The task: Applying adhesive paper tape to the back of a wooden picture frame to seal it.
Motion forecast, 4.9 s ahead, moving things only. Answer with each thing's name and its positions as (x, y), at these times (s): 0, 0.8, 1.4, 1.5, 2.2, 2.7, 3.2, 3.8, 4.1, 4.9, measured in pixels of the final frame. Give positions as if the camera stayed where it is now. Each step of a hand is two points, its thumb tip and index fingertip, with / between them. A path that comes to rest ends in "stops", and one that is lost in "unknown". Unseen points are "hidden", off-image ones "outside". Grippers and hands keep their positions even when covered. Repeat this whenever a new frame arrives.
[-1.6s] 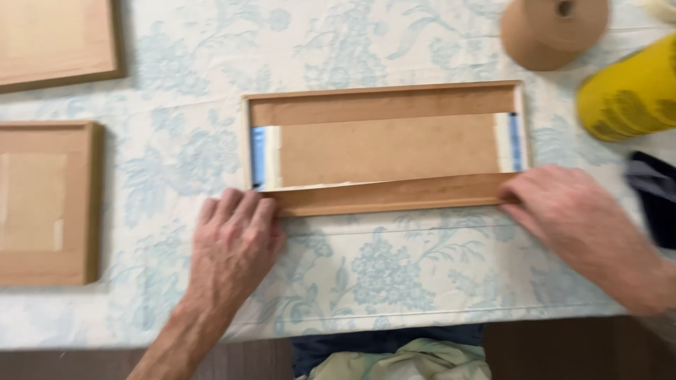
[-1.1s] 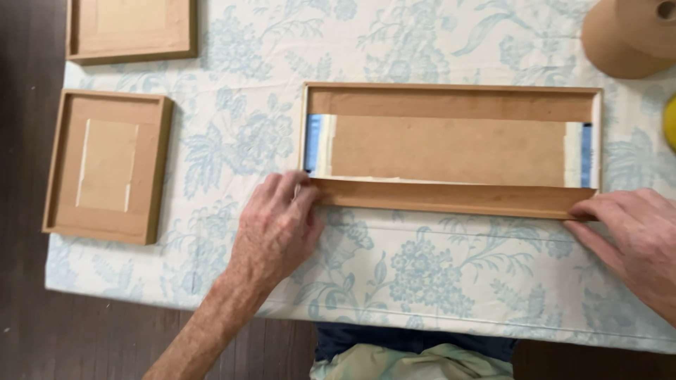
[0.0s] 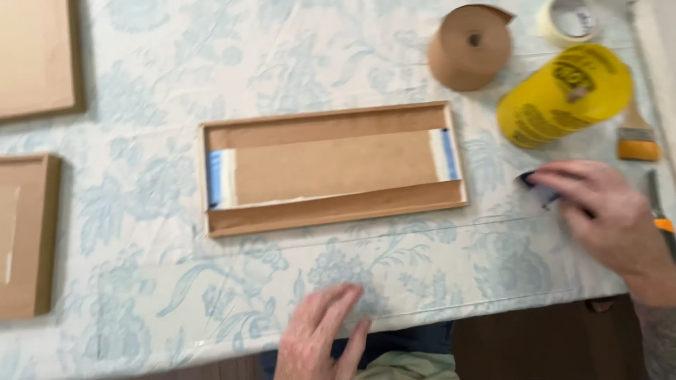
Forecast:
dark navy cloth: (543, 186) (301, 169) (208, 192) (202, 194) (211, 177) (226, 183) (339, 170) (482, 149) (471, 147) (484, 226)
left hand: (369, 316)/(360, 287) (342, 268)/(295, 224) (337, 272)/(301, 232) (337, 272)/(299, 230) (337, 268)/(291, 226) (338, 261)/(294, 225) (338, 258)/(297, 225) (331, 252)/(297, 228) (336, 258)/(297, 229) (319, 251)/(294, 226)
right hand: (555, 195)/(532, 175) (307, 204)/(287, 208) (220, 214)/(204, 221) (209, 219)/(195, 225) (233, 210)/(202, 204) (231, 223)/(216, 223) (331, 209)/(324, 213) (471, 192)/(454, 198) (484, 160)/(457, 158) (467, 220)/(449, 200)

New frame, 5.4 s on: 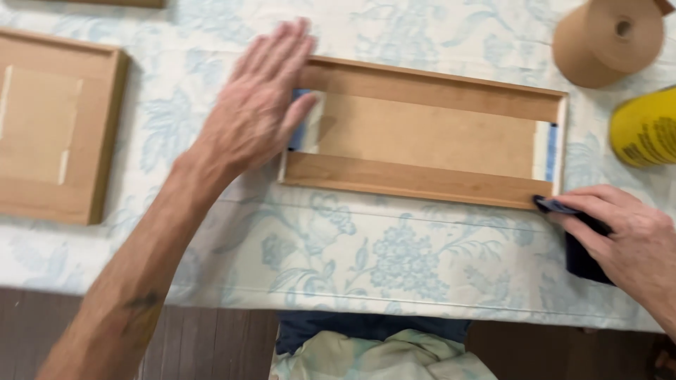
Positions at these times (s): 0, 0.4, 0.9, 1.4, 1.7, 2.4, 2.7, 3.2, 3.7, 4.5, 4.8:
dark navy cloth: (581, 239) (500, 224) (458, 222) (444, 214) (419, 209) (362, 149) (345, 143) (338, 148) (337, 116) (444, 157) (554, 173)
left hand: (318, 97)/(313, 36) (327, 108)/(330, 52) (324, 107)/(330, 55) (322, 107)/(330, 56) (327, 104)/(331, 52) (321, 103)/(323, 50) (321, 100)/(323, 49) (322, 103)/(321, 49) (316, 93)/(311, 37) (309, 102)/(321, 45) (310, 97)/(327, 42)
right hand: (556, 216)/(555, 197) (467, 215)/(461, 193) (415, 217)/(403, 197) (409, 215)/(397, 198) (377, 209)/(372, 197) (341, 184)/(312, 169) (298, 176)/(284, 172) (286, 171)/(279, 170) (317, 133)/(300, 125) (432, 185)/(412, 186) (543, 195)/(524, 196)

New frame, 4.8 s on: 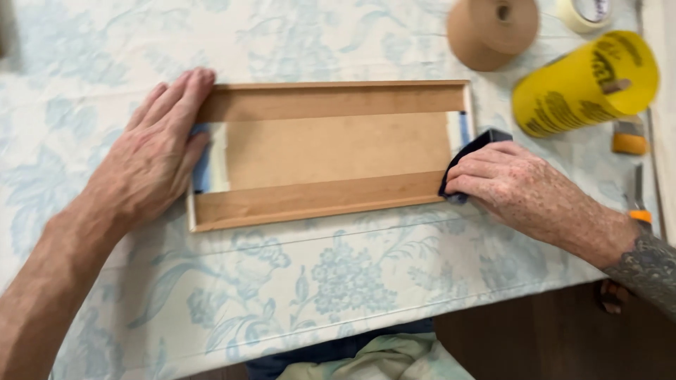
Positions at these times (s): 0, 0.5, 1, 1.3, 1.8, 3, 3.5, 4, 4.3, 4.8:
long narrow wooden picture frame: (334, 154) (334, 154) (364, 147) (377, 141) (331, 132) (344, 63) (345, 61) (341, 55) stops
dark navy cloth: (473, 158) (572, 176) stops
roll of brown paper tape: (492, 30) (492, 30) (492, 30) (492, 30) (492, 30) (492, 30) (492, 30) (491, 21) (496, 16) (465, 165)
left hand: (204, 136)/(206, 74) (214, 135)/(226, 76) (487, 197)/(483, 180) (493, 182)/(490, 168) (253, 86)/(252, 64) (294, 125)/(279, 86) (352, 143)/(348, 131) (530, 73)/outside (532, 62)/outside (546, 231)/(421, 149)
right hand: (463, 186)/(447, 191) (585, 177)/(577, 162) (531, 203)/(536, 165) (513, 196)/(524, 153) (477, 156)/(479, 124) (413, 124)/(431, 62) (472, 219)/(462, 168) (544, 255)/(531, 222) (544, 247)/(539, 208) (448, 201)/(511, 149)

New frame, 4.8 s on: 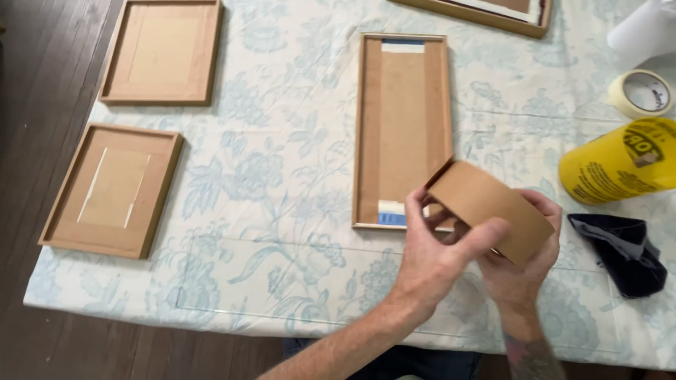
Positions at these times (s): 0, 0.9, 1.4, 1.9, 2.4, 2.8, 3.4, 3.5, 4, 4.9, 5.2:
roll of brown paper tape: (491, 211) (415, 201) (417, 201) (416, 201) (416, 204) (417, 200) (416, 211) (434, 204) (510, 211) (511, 206) (503, 208)
left hand: (497, 224)/(443, 183) (358, 224)/(355, 197) (355, 217)/(345, 215) (352, 216)/(348, 209) (348, 220)/(353, 214) (345, 219)/(351, 214) (347, 221)/(352, 219) (346, 221)/(354, 212) (348, 223)/(354, 213) (354, 219)/(355, 212) (354, 220)/(354, 212)
right hand: (466, 230)/(522, 197) (402, 234)/(422, 181) (405, 231)/(430, 184) (405, 230)/(427, 186) (402, 240)/(421, 185) (401, 237)/(419, 185) (405, 238)/(417, 188) (428, 231)/(442, 184) (513, 241)/(518, 188) (508, 236)/(517, 189) (504, 239)/(510, 194)

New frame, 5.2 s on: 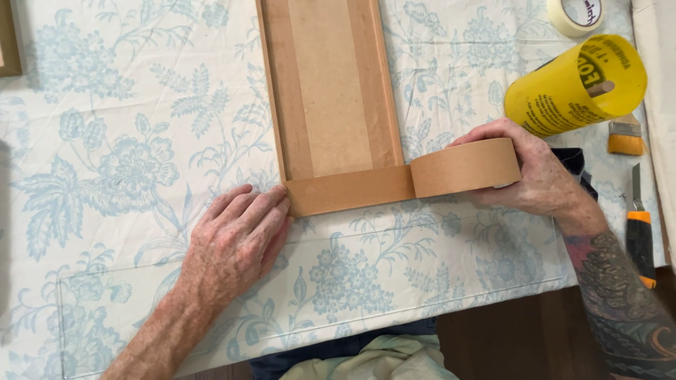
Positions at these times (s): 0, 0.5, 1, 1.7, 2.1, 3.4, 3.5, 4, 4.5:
roll of brown paper tape: (465, 167) (451, 174) (467, 171) (501, 164) (523, 169) (523, 137) stops
folded strip of brown paper tape: (350, 191) (345, 193) (350, 192) (349, 191) (394, 253) (524, 249) (518, 249) stops
left hand: (289, 212)/(287, 201) (287, 214)/(287, 203) (284, 221)/(285, 204) (393, 191)/(393, 168) (434, 243)/(425, 230) (552, 211)/(552, 180) (545, 203)/(546, 175) (531, 184)/(525, 171) (531, 197)/(518, 178)
right hand: (464, 198)/(466, 144) (460, 205)/(455, 151) (463, 200)/(455, 149) (496, 189)/(544, 121) (510, 173)/(552, 130) (563, 196)/(551, 182) (559, 192)/(552, 175) (588, 182)/(557, 171) (564, 178)/(554, 173)

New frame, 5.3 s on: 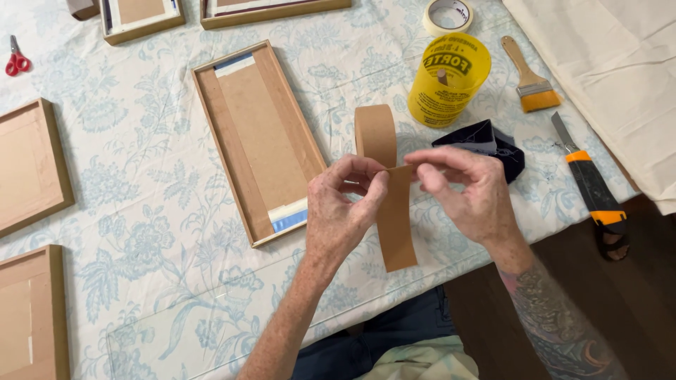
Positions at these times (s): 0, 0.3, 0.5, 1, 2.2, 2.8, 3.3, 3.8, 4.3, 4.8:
folded strip of brown paper tape: (396, 220) (401, 234) (391, 233) (393, 234) (405, 245) (400, 250) (385, 255) (389, 252) (388, 227) (380, 227)
orange and black utility knife: (587, 175) (587, 175) (587, 175) (587, 175) (587, 175) (587, 175) (587, 175) (587, 175) (589, 159) (495, 193)
left hand: (385, 174)/(385, 171) (398, 185)/(398, 181) (384, 191)/(384, 185) (386, 198)/(389, 183) (388, 201)/(390, 201) (394, 205)/(397, 203) (387, 217)/(390, 213) (367, 203)/(377, 197) (373, 191)/(371, 178) (367, 186)/(369, 179)
right hand: (413, 166)/(407, 158) (403, 176)/(405, 179) (441, 171)/(437, 170) (404, 183)/(402, 180) (444, 191)/(445, 194) (397, 205)/(395, 199) (415, 209)/(415, 208) (578, 182)/(600, 162) (584, 181)/(579, 154) (489, 212)/(475, 173)

